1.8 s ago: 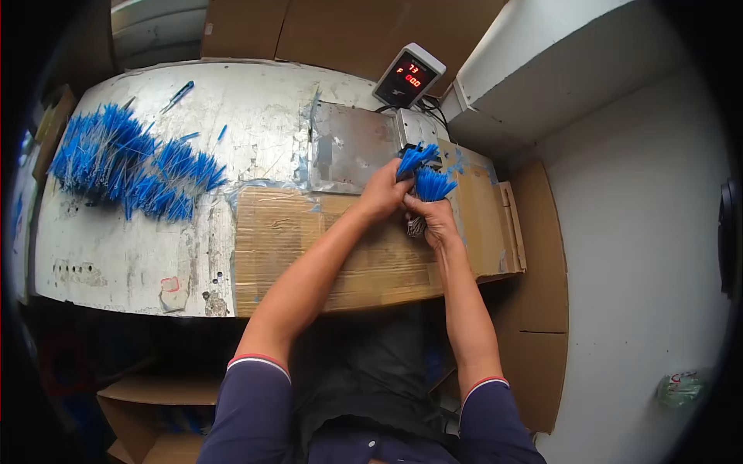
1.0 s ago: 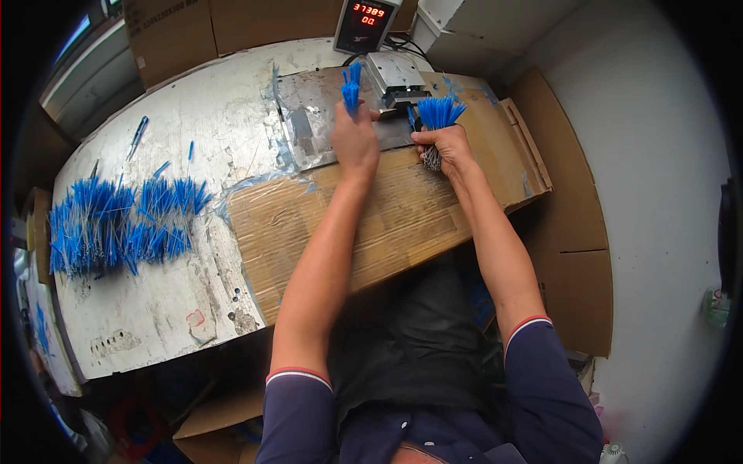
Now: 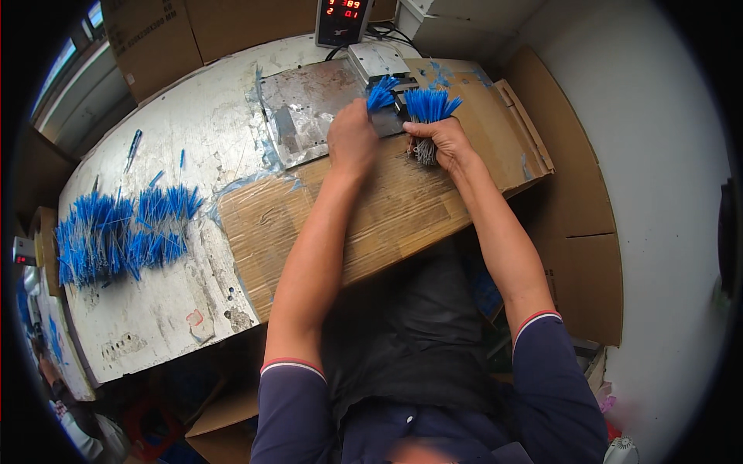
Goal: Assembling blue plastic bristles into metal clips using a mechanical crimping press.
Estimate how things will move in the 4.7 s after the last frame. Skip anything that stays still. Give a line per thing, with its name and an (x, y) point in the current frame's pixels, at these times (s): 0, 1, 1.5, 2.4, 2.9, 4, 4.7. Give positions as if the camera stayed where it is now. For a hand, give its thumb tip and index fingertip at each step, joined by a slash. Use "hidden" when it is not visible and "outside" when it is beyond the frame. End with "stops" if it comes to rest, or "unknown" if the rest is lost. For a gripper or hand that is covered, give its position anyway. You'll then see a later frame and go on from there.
small bunch of blue-tipped metal pins: (378, 96) (358, 87) (360, 88) (352, 88) (375, 95) (363, 87) (342, 83)
thick bundle of blue-tipped metal pins: (428, 118) (422, 123) (416, 128) (426, 110) (425, 119) (419, 127) (444, 117)
left hand: (366, 115)/(367, 109) (364, 101)/(365, 98) (370, 103)/(370, 102) (346, 100)/(340, 100) (361, 114)/(362, 111) (369, 104)/(367, 99) (354, 98)/(353, 97)
right hand: (405, 125)/(409, 125) (397, 126)/(402, 125) (395, 139)/(401, 128) (400, 118)/(406, 119) (404, 126)/(409, 124) (396, 135)/(400, 130) (427, 115)/(432, 115)

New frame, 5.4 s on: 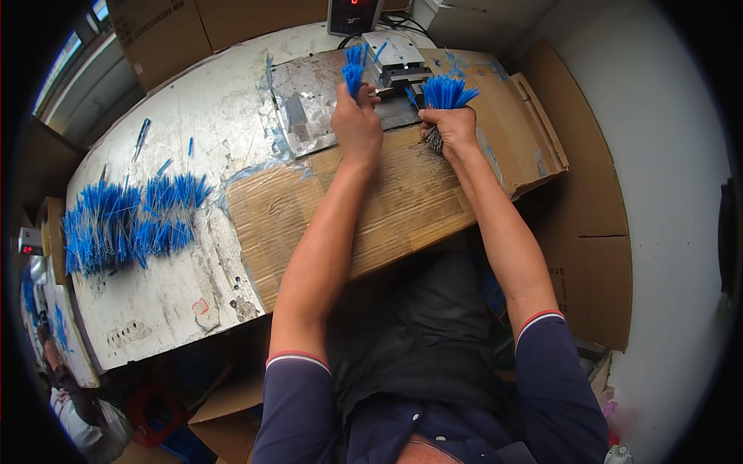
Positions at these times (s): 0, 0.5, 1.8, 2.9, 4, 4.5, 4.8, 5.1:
small bunch of blue-tipped metal pins: (354, 74) (386, 79) (376, 73) (385, 83) (394, 84) (376, 77) (379, 73) (390, 82)
left hand: (364, 86)/(363, 87) (375, 97)/(370, 92) (361, 93)/(362, 89) (365, 104)/(366, 98) (373, 104)/(375, 98) (359, 99)/(359, 97) (362, 94)/(363, 89) (375, 101)/(373, 94)

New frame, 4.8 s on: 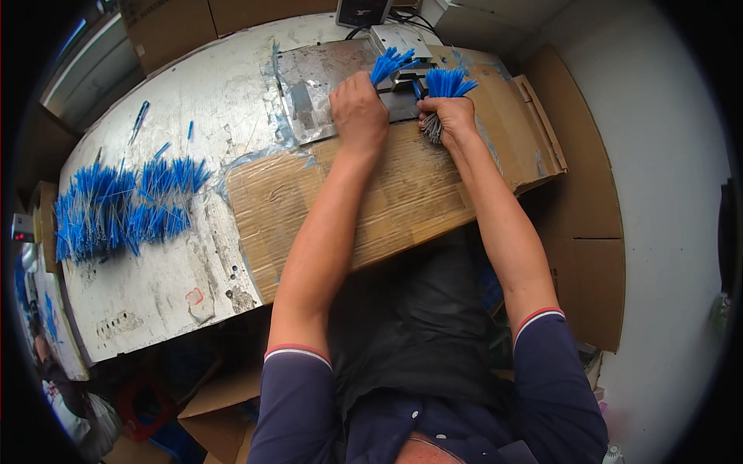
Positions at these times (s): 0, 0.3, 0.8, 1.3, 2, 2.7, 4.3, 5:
small bunch of blue-tipped metal pins: (387, 66) (397, 76) (402, 80) (385, 67) (398, 77) (387, 68) (384, 70) (400, 77)
left hand: (369, 86)/(370, 81) (381, 93)/(379, 86) (380, 96)/(382, 91) (367, 93)/(368, 89) (381, 95)/(380, 86) (369, 90)/(369, 87) (367, 94)/(366, 89) (380, 94)/(379, 87)

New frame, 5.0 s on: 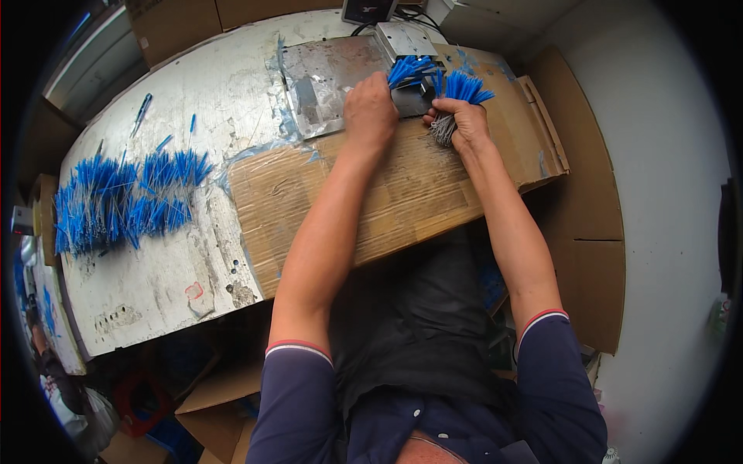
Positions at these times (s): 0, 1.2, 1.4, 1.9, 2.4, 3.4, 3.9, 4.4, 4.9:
small bunch of blue-tipped metal pins: (405, 73) (414, 69) (390, 54) (407, 64) (381, 56) (410, 76) (391, 62) (394, 65) (403, 72)
thick bundle of blue-tipped metal pins: (455, 100) (439, 104) (457, 104) (446, 104) (450, 94) (456, 101) (445, 94) (452, 94) (452, 101)
left hand: (385, 90)/(384, 83) (406, 83)/(403, 78) (385, 71)/(382, 67) (399, 82)/(397, 75) (377, 75)/(376, 73) (389, 93)/(389, 87) (374, 87)/(374, 82) (377, 83)/(376, 77) (384, 90)/(384, 84)
right hand: (434, 99)/(438, 98) (417, 111)/(421, 110) (433, 99)/(436, 100) (420, 110)/(428, 99) (427, 97)/(433, 97) (432, 105)/(436, 105) (425, 105)/(434, 107) (427, 96)/(431, 99) (430, 103)/(434, 100)

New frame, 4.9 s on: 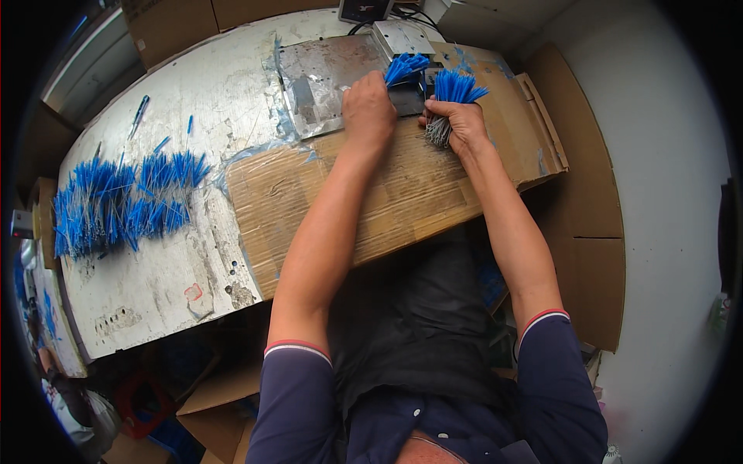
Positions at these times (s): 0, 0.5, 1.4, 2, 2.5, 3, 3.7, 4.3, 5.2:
small bunch of blue-tipped metal pins: (401, 71) (382, 60) (401, 68) (401, 71) (413, 88) (395, 77) (374, 63) (394, 69) (369, 67)
thick bundle of blue-tipped metal pins: (450, 100) (446, 99) (448, 100) (449, 100) (453, 101) (455, 103) (448, 94) (452, 98) (430, 101)
left hand: (382, 89)/(382, 83) (367, 85)/(367, 80) (382, 88)/(381, 80) (381, 92)/(383, 85) (388, 99)/(389, 95) (372, 93)/(373, 89) (357, 83)/(356, 81) (373, 85)/(371, 76) (397, 83)/(397, 80)
right hand: (428, 101)/(432, 99) (424, 108)/(429, 108) (429, 104)/(430, 100) (427, 105)/(431, 102) (432, 104)/(436, 101) (429, 103)/(434, 105) (423, 99)/(426, 102) (427, 97)/(432, 99) (404, 100)/(412, 94)

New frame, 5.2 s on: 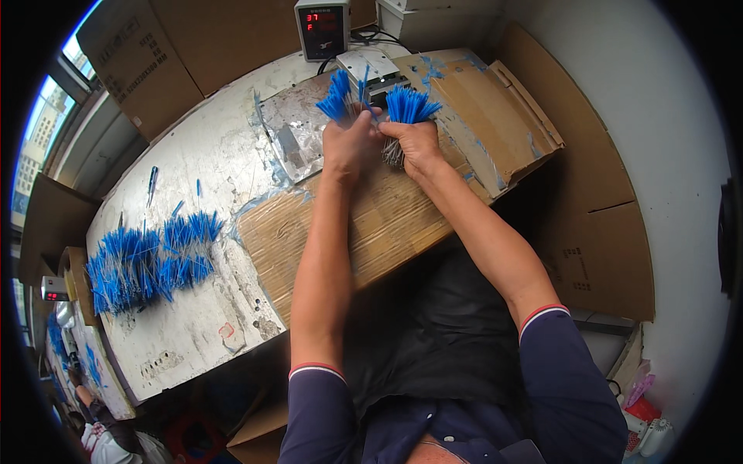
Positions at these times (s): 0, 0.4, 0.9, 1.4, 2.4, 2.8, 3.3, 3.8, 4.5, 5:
small bunch of blue-tipped metal pins: (340, 102) (318, 102) (347, 102) (324, 102) (363, 104) (343, 104) (341, 103) (365, 105) (355, 103) (340, 102)
thick bundle of blue-tipped metal pins: (404, 118) (426, 113) (410, 117) (419, 108) stops
left hand: (369, 110)/(370, 106) (342, 104)/(340, 102) (370, 113)/(371, 107) (339, 110)/(339, 107) (359, 124)/(354, 118) (343, 123)/(342, 122) (342, 115)/(336, 116) (360, 126)/(352, 122) (354, 129)/(349, 122) (343, 120)/(344, 120)
right hand: (380, 124)/(385, 116) (401, 117)/(409, 113) (391, 130)/(388, 117) (402, 123)/(409, 125) (411, 121)/(411, 119) (404, 120)/(407, 121) (398, 117)/(403, 119) (409, 120)/(410, 119) (411, 125)/(413, 124) (403, 119)/(405, 121)

